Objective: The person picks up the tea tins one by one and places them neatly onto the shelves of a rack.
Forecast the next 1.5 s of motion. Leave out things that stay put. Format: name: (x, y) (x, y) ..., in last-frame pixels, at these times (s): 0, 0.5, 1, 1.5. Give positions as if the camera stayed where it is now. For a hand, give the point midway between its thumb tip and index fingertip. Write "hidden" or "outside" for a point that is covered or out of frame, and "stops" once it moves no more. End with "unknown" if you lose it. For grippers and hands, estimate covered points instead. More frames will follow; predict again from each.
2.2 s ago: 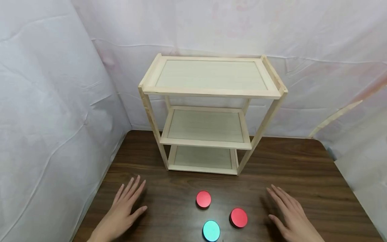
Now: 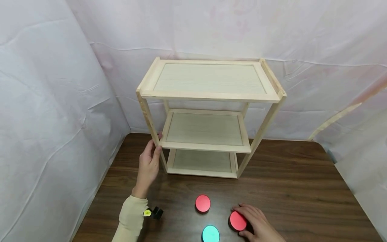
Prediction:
round red tea tin: (238, 221) (235, 216) (224, 201) (208, 184)
right hand: (235, 224) (233, 217) (224, 203) (207, 185)

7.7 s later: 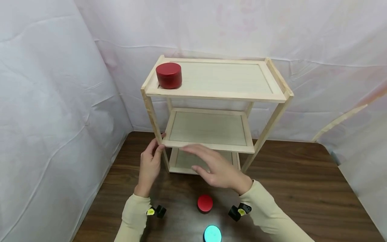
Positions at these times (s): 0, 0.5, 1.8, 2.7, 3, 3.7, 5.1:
round red tea tin: (205, 204) (205, 204) (205, 204) (204, 203) (205, 202) (204, 202) (202, 191)
right hand: (184, 159) (192, 187) (204, 205) (202, 206) (203, 205) (203, 204) (200, 193)

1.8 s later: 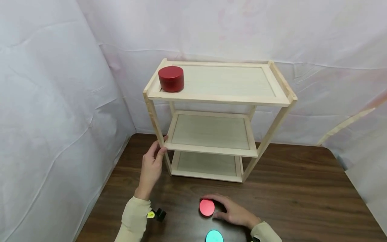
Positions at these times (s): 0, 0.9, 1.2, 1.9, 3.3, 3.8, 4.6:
round red tea tin: (207, 208) (206, 207) (207, 206) (206, 206) (204, 195) (200, 182) (196, 150)
right hand: (206, 208) (204, 209) (205, 208) (205, 208) (202, 196) (198, 184) (195, 152)

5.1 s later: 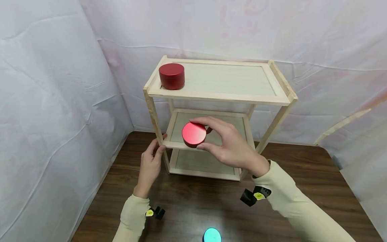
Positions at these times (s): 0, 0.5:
round red tea tin: (194, 134) (194, 119)
right hand: (192, 135) (191, 120)

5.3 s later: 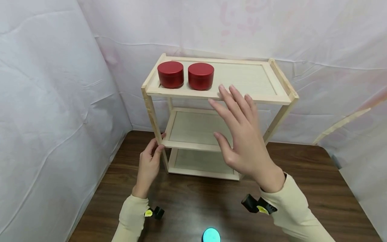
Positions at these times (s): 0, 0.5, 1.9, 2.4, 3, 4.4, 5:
round blue tea tin: (211, 236) (211, 236) (211, 236) (211, 236) (208, 231) (209, 219) (212, 201)
right hand: (213, 117) (208, 169) (208, 233) (207, 234) (207, 237) (210, 220) (212, 201)

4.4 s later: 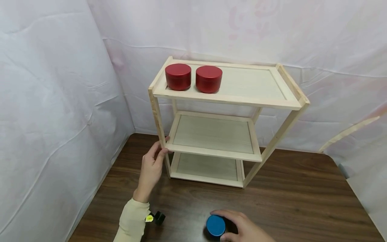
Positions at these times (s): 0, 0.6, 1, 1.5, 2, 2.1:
round blue tea tin: (215, 227) (219, 207) (218, 192) (218, 171) (230, 146) (231, 143)
right hand: (214, 228) (217, 208) (216, 194) (216, 172) (229, 147) (230, 144)

